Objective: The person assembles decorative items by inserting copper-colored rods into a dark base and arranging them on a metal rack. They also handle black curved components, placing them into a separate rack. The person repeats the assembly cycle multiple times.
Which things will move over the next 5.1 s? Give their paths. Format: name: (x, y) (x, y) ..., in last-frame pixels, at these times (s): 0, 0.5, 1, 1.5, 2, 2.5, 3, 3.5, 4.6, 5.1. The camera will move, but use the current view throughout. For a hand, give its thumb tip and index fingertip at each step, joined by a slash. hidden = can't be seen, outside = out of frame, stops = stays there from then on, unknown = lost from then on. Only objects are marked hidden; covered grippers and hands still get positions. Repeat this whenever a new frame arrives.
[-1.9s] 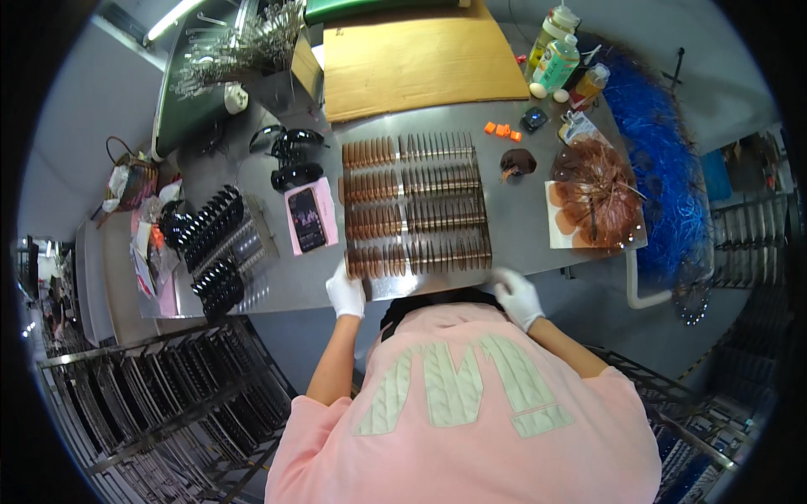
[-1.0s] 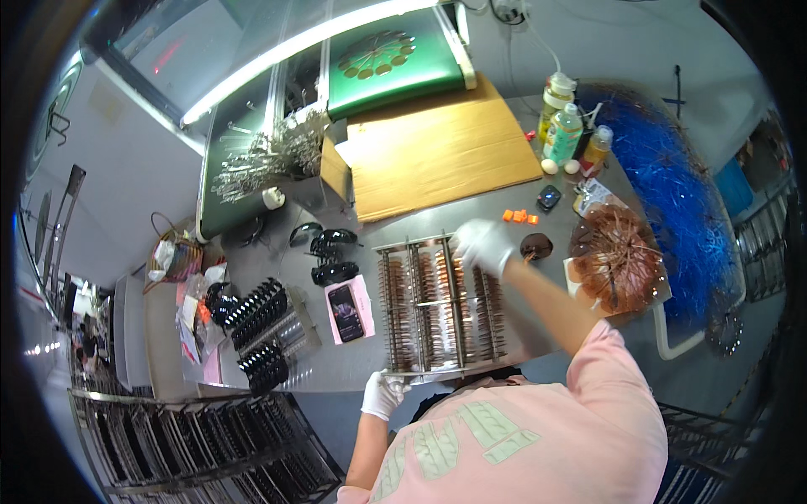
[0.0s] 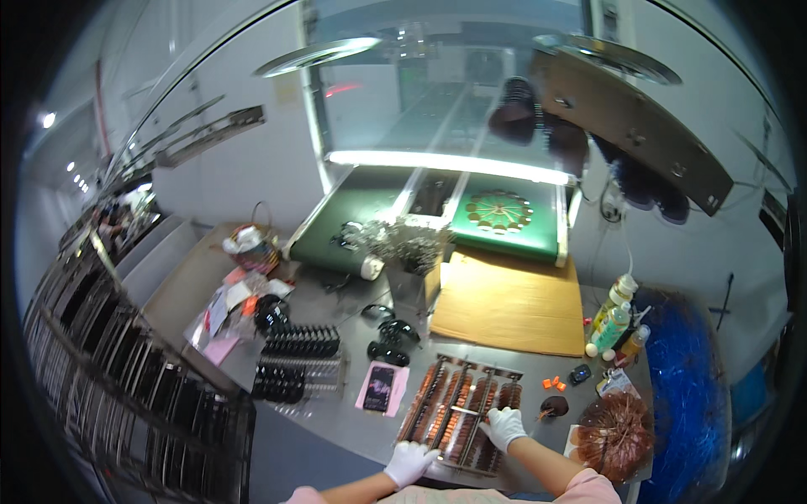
metal rack of amber lenses: (463, 413) (415, 328) (338, 109) (353, 119) (287, 126) (287, 126) hidden hidden hidden hidden
empty four-rail metal rack: (208, 136) (208, 136) (208, 136) (208, 136) (222, 131) (217, 129) (324, 327) (464, 427) hidden hidden
black lens pair on a stem: hidden hidden hidden hidden hidden hidden hidden (336, 282) (346, 282) (293, 311)
left hand: (432, 462)/(433, 455) (353, 390)/(339, 355) (295, 156)/(285, 112) (348, 147)/(337, 109) (178, 169)/(174, 137) (195, 160)/(199, 135) (285, 298)/(274, 262) (431, 391)/(421, 390) (240, 377)/(247, 375) (277, 348)/(285, 342)
right hand: (480, 424)/(492, 422) (567, 355)/(569, 333) (570, 414)/(578, 401) (563, 410)/(562, 404) (531, 412)/(531, 398) (534, 413)/(537, 402) (502, 416)/(504, 407) (510, 444)/(531, 431) (349, 292)/(352, 293) (307, 321)/(309, 315)

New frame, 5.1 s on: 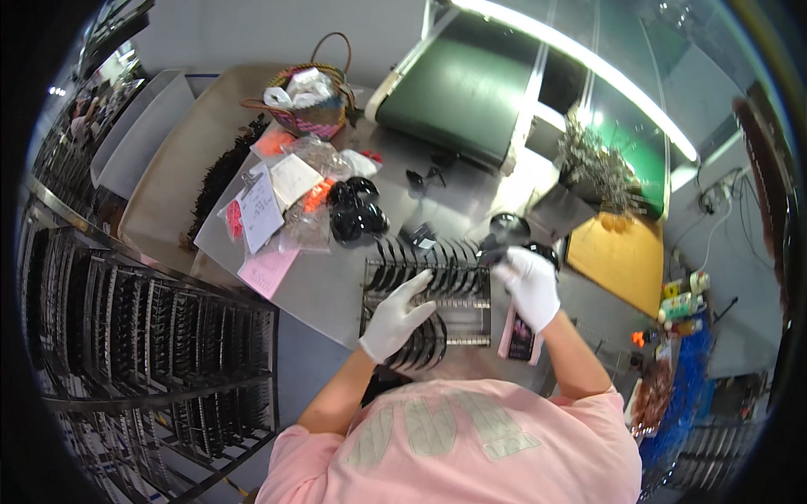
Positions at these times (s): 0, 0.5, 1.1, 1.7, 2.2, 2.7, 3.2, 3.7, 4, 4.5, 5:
black lens pair on a stem: (485, 256) (440, 343) (400, 329) (357, 324) hidden hidden hidden hidden hidden hidden hidden
black lens pair on a stem: (426, 178) (426, 178) (426, 178) (426, 178) (426, 178) (429, 170) (449, 243) (462, 360) (408, 346) (426, 350) (385, 356)
left hand: (425, 301)/(426, 282) (424, 334)/(422, 328) (392, 346)/(395, 347) (336, 320)/(343, 325) (380, 200)/(377, 183) (423, 166)/(423, 163) (390, 280)/(402, 270) (445, 369)/(437, 361) (396, 350)/(404, 365) (423, 374)/(425, 382) (362, 333)/(358, 327)
right hand: (495, 267)/(494, 255) (469, 351)/(461, 336) (446, 356)/(447, 345) (480, 342)/(478, 333) (457, 340)/(464, 333) (453, 343)/(460, 339) (476, 328)/(463, 332) (472, 376)/(451, 360) (483, 340)/(474, 333) (459, 349)/(463, 344) (492, 344)/(488, 333)

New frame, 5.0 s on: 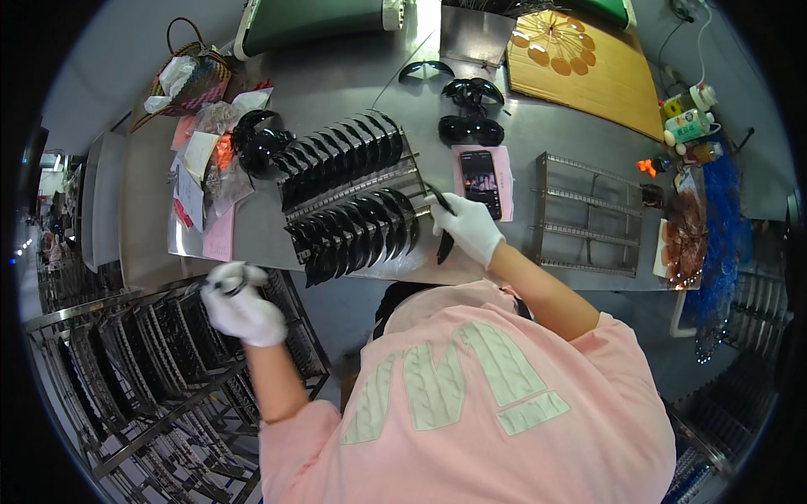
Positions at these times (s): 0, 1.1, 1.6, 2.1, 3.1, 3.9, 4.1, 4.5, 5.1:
thin hooked metal rod: hidden hidden hidden (196, 286) (271, 259) (284, 260) (283, 259) (289, 257) (340, 241)
left hand: (231, 266)/(238, 260) outside (86, 162)/(89, 148) (211, 274)/(215, 271) (289, 247)/(296, 244) (310, 245)/(318, 242) (281, 251)/(290, 244) (280, 253)/(285, 249) (289, 249)/(299, 244)
right hand: (429, 214)/(425, 202) (426, 233)/(423, 192) (381, 235)/(360, 217) (347, 255)/(314, 236) (362, 254)/(330, 235) (372, 250)/(335, 234) (377, 243)/(343, 229) (367, 245)/(338, 229) (399, 217)/(372, 208)

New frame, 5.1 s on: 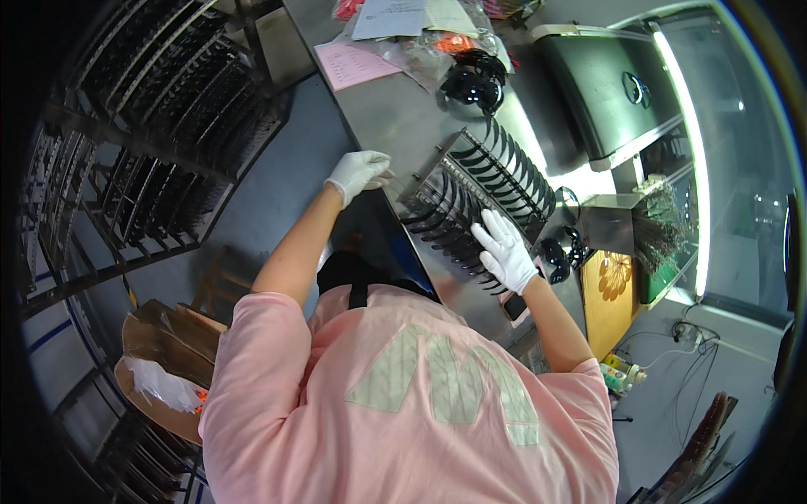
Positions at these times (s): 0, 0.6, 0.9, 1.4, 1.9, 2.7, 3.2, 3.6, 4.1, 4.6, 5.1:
metal rack full of black lenses: (475, 203) (478, 205) (473, 204) (456, 199) (275, 216) (139, 211) (140, 197) hidden hidden hidden hidden
slotted metal lens rack: hidden hidden hidden hidden hidden hidden hidden hidden (444, 170) (463, 218) (472, 226)
thin hooked metal rod: (422, 208) (456, 221) hidden hidden hidden hidden hidden hidden hidden hidden hidden
black lens pair on a stem: hidden hidden hidden hidden hidden hidden hidden (579, 249) (576, 251) (617, 258) (435, 120)
left hand: (384, 157)/(387, 162) (397, 199)/(391, 183) (391, 187)/(377, 185) (387, 211)/(391, 198) (292, 226)/(299, 199) (134, 229)/(116, 195) (75, 209)/(72, 202) (57, 227)/(66, 249) (407, 243)/(394, 234) (446, 261)/(438, 241) (410, 140)/(406, 150)
right hand: (486, 255)/(479, 227) (509, 270)/(530, 255) (487, 282)/(511, 268) (473, 291)/(473, 295) (478, 269)/(473, 271) (430, 222)/(429, 239) (423, 232)/(425, 240) (473, 244)/(471, 243) (546, 262)/(556, 242) (577, 275)/(586, 256) (489, 187)/(493, 164)

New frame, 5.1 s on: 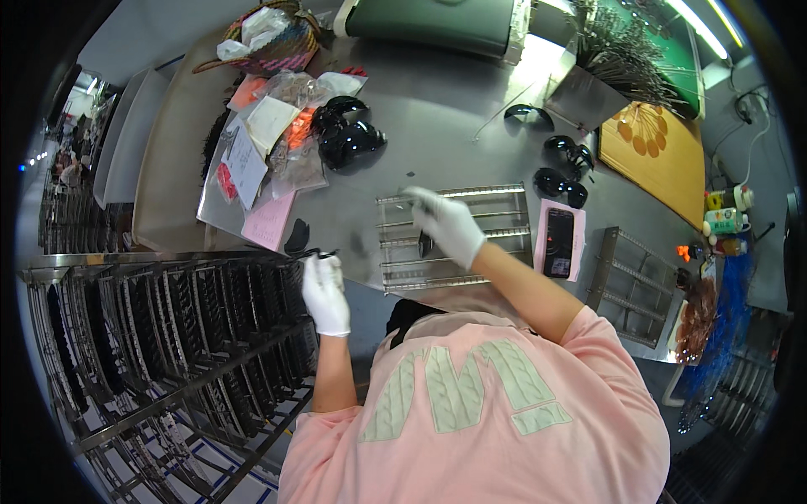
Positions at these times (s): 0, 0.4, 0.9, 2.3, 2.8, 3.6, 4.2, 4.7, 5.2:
black lens pair on a stem: (306, 249) (299, 253) (340, 226) hidden hidden hidden hidden hidden hidden
black lens pair on a stem: hidden hidden hidden (340, 127) (286, 204) (391, 234) hidden hidden hidden
black lens pair on a stem: hidden hidden hidden hidden hidden hidden (347, 130) (335, 131) (354, 166)
left hand: (326, 257)/(335, 259) (310, 266)/(325, 273) (330, 242)/(346, 253) (296, 147)/(299, 134) (305, 211)/(322, 226) (379, 232)/(381, 241) (244, 157)/(237, 144) (320, 120)/(315, 121) (320, 181)/(317, 166)
right hand: (415, 218)/(399, 199) (404, 225)/(405, 212) (403, 224)/(393, 211) (401, 154)/(361, 178) (434, 185)/(427, 175) (402, 212)/(384, 221) (434, 200)/(436, 196) (424, 208)/(437, 210) (413, 168)/(375, 184)

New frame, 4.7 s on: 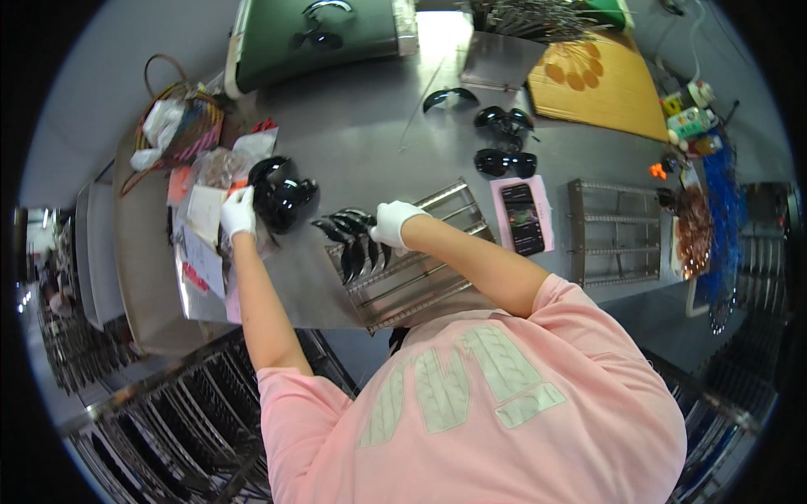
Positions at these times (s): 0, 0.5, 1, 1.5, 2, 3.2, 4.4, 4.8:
black lens pair on a stem: (269, 193) (278, 258) (269, 286) (282, 290) (337, 275) hidden hidden hidden
black lens pair on a stem: (317, 38) (317, 38) (317, 38) (317, 38) (317, 38) (365, 107) (282, 255) (321, 256)
left hand: (251, 188)/(248, 189) (262, 272)/(253, 259) (278, 292)/(304, 298) (291, 300)/(313, 299) (348, 307)/(352, 302) (362, 135)/(348, 117) (295, 264)/(312, 268) (329, 277)/(337, 278)
right hand: (377, 238)/(391, 233) (337, 227)/(310, 255) (397, 214)/(391, 203) (393, 212)/(397, 203) (376, 231)/(386, 234) (401, 232)/(398, 223) (427, 197)/(427, 199) (410, 215)/(409, 205)

